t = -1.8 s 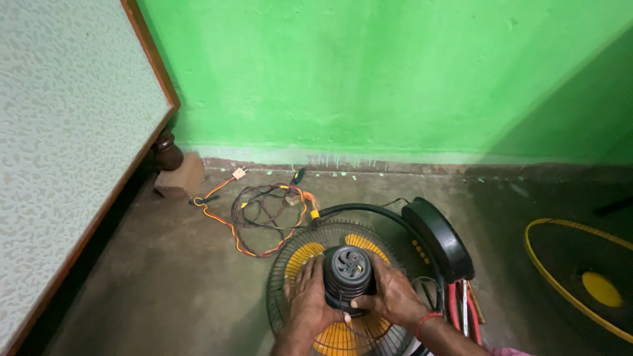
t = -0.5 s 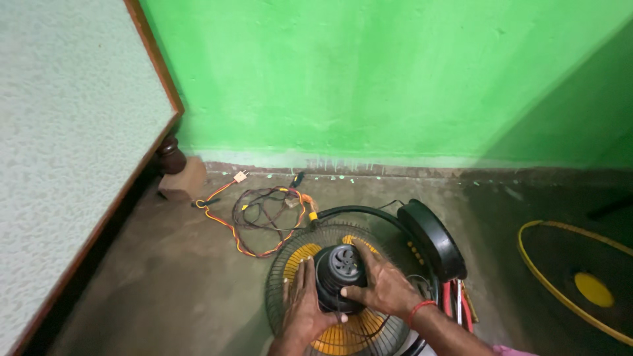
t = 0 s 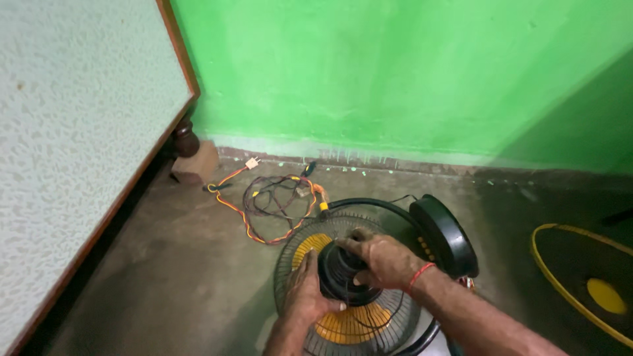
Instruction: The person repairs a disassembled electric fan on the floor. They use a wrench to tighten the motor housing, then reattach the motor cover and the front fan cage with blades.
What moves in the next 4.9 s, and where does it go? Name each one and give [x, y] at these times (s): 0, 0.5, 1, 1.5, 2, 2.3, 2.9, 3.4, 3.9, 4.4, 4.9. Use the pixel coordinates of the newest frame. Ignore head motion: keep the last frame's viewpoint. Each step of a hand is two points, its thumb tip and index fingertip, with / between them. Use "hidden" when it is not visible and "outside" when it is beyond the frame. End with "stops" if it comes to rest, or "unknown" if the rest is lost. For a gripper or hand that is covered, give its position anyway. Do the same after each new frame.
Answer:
left hand: [342, 308]/[308, 249] [345, 312]/[309, 251] [344, 310]/[312, 251] [343, 308]/[314, 253] [343, 306]/[315, 254] [345, 306]/[313, 256] [346, 311]/[314, 257] [347, 304]/[312, 254] [313, 270]/[279, 259] [310, 274]/[273, 275] [303, 276]/[271, 283]
right hand: [361, 284]/[339, 239] [346, 281]/[341, 231] [353, 282]/[340, 234] [368, 286]/[333, 246] [342, 283]/[348, 237] [344, 283]/[347, 235] [346, 285]/[346, 234] [346, 283]/[343, 231] [343, 280]/[349, 230] [396, 286]/[412, 257] [441, 320]/[451, 312]

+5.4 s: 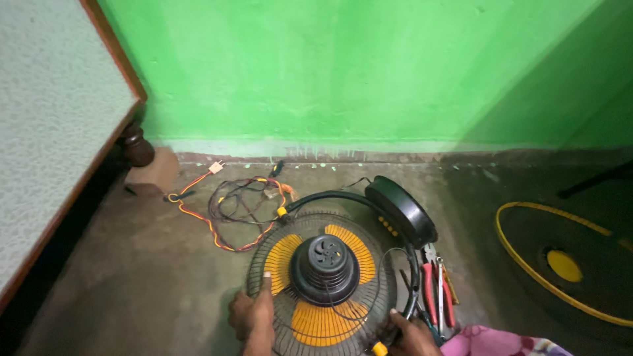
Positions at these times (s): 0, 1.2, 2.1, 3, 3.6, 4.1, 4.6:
black table fan with yellow blades: [323, 281] [334, 282] [328, 288] [342, 291] [353, 279] [350, 228] [354, 199]
left hand: [270, 276]/[249, 294] [283, 238]/[264, 224] [275, 233]/[267, 233] [247, 260]/[248, 266] [237, 257]/[237, 252] [234, 244]/[239, 232] [244, 214]/[241, 218]
right hand: [392, 315]/[392, 312] [414, 288]/[418, 290] [409, 305]/[412, 295] [436, 275]/[432, 272] [454, 261]/[442, 260] [459, 212]/[440, 222] [467, 180]/[440, 191]

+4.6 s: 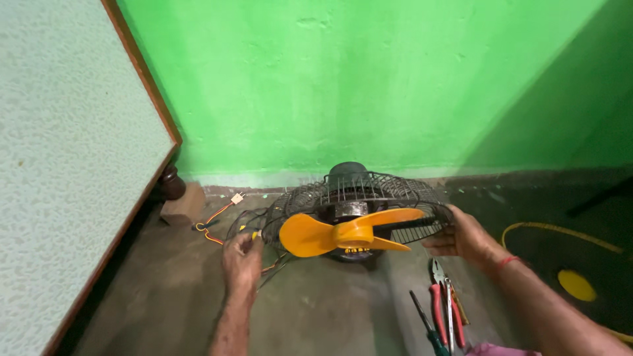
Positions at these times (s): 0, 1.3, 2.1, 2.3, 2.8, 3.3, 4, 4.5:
black table fan with yellow blades: [353, 223] [363, 222] [363, 226] [364, 225] [365, 225] [365, 224] [368, 222] [365, 216]
left hand: [259, 238]/[257, 241] [264, 224]/[270, 222] [263, 230]/[265, 232] [264, 229]/[266, 231] [268, 228]/[270, 231] [269, 224]/[271, 230] [299, 265]/[270, 238] [303, 269]/[267, 243]
right hand: [450, 206]/[429, 216] [460, 207]/[445, 210] [454, 207]/[436, 214] [454, 206]/[438, 215] [452, 207]/[437, 216] [453, 207]/[436, 218] [461, 233]/[446, 234] [442, 258]/[449, 242]

